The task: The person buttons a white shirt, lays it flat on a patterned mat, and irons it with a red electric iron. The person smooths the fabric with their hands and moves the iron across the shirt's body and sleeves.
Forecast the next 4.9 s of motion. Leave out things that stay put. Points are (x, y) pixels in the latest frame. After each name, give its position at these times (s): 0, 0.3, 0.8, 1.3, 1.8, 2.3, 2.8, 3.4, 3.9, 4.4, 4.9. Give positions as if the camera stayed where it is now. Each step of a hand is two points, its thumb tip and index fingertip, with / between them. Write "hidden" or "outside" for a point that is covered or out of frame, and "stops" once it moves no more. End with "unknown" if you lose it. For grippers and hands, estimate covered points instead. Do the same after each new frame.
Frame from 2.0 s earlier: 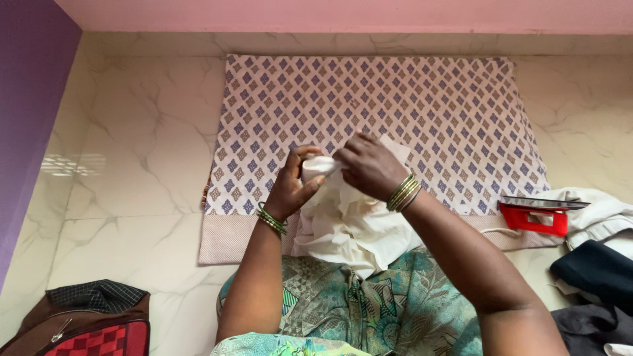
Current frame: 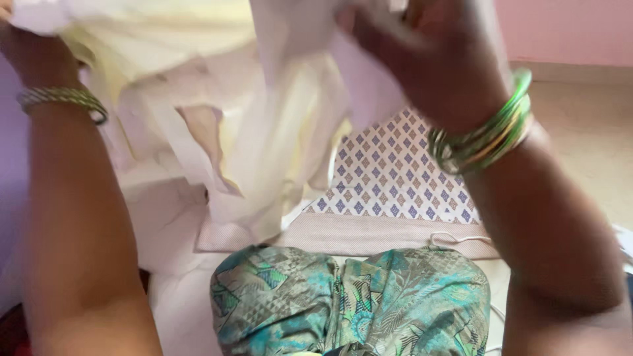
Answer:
white shirt: (242, 99) (305, 147) (344, 157) (342, 163) (343, 156) (348, 162) (346, 156) (346, 159) stops
left hand: (33, 2)/(27, 3) (166, 59)/(168, 56) (388, 87)/(391, 47) (276, 220)/(270, 213) (277, 206)/(276, 208) (274, 219)/(273, 224) (244, 182)/(236, 182) (236, 170)/(237, 170) (249, 173)/(244, 169) (232, 169)/(232, 178) (231, 187)/(226, 186)

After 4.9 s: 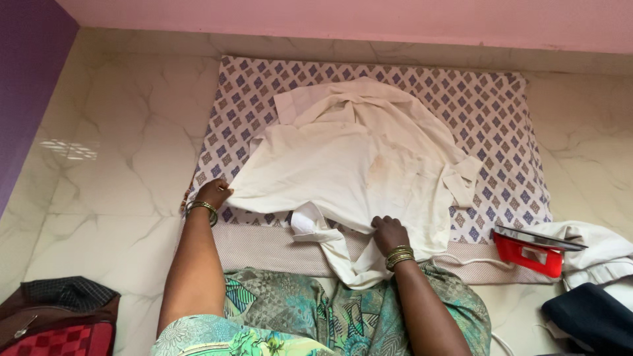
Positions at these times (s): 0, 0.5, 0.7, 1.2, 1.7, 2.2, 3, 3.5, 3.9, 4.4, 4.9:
white shirt: (354, 170) (345, 182) (346, 183) (339, 179) (345, 180) (342, 180) stops
left hand: (233, 193)/(228, 191) (218, 246)/(215, 246) (212, 238)/(206, 237) (266, 173)/(257, 169) (240, 108)/(232, 105) (274, 160)/(263, 161) (247, 175)/(238, 172) (220, 182)/(215, 169) (302, 172)/(302, 169) (298, 198)/(299, 196) (310, 207)/(307, 205)
right hand: (378, 231)/(374, 226) (383, 263)/(379, 258) (376, 264)/(380, 260) (373, 200)/(372, 196) (381, 191)/(379, 187) (378, 191)/(376, 187) (367, 199)/(366, 191) (361, 203)/(362, 195) (362, 203)/(363, 194) (346, 203)/(345, 194) (317, 209)/(317, 205)

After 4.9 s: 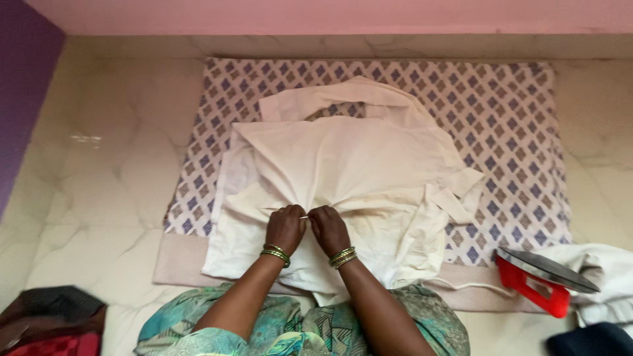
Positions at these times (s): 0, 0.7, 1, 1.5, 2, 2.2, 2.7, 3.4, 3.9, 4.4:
left hand: (303, 218)/(301, 216) (304, 221)/(303, 215) (303, 220)/(300, 214) (279, 211)/(275, 208) (230, 189)/(223, 184) (220, 194)/(208, 184) (259, 218)/(254, 215) (224, 221)/(211, 228) (204, 222)/(201, 222) (276, 199)/(274, 187)
right hand: (311, 220)/(312, 215) (310, 221)/(314, 216) (309, 222)/(312, 215) (314, 223)/(312, 216) (312, 227)/(313, 218) (311, 225)/(312, 217) (311, 224)/(309, 203) (345, 213)/(345, 206) (358, 212)/(358, 196) (329, 222)/(325, 211)

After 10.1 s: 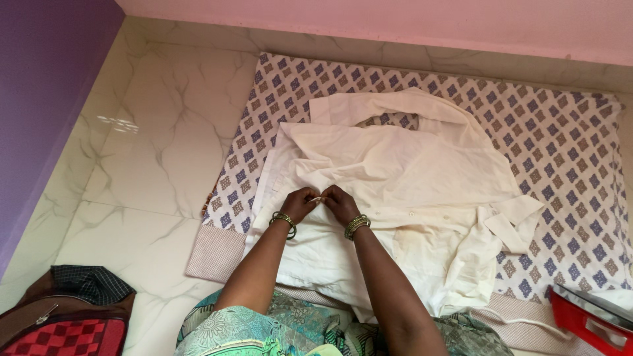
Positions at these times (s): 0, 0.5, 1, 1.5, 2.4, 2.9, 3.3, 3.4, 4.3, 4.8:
left hand: (317, 203)/(315, 198) (316, 204)/(316, 199) (320, 199)/(316, 200) (288, 182)/(282, 172) (288, 145)/(281, 145) (285, 80)/(267, 69) (273, 81)/(251, 59) (255, 82)/(231, 61) (261, 248)/(258, 243) (242, 255)/(233, 258)
right hand: (323, 200)/(324, 198) (323, 200)/(324, 198) (323, 197)/(327, 195) (368, 216)/(367, 204) (411, 253)/(408, 243) (418, 253)/(413, 244) (417, 255)/(411, 244) (417, 255)/(411, 244) (417, 255)/(417, 244) (450, 267)/(448, 254)

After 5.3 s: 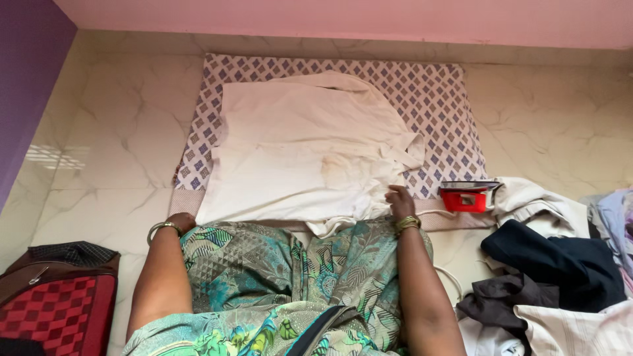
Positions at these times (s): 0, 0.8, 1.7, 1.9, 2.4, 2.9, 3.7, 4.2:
left hand: (203, 217)/(201, 218) (144, 274)/(144, 264) (294, 278)/(277, 235) (320, 233)/(311, 206) (333, 239)/(329, 224) (356, 214)/(352, 216) (339, 242)/(338, 234) (325, 228)/(318, 216)
right hand: (389, 193)/(389, 186) (361, 222)/(364, 221) (363, 246)/(369, 240) (389, 276)/(387, 272) (379, 215)/(379, 212) (386, 199)/(393, 184) (408, 197)/(405, 185) (407, 175)/(416, 167)

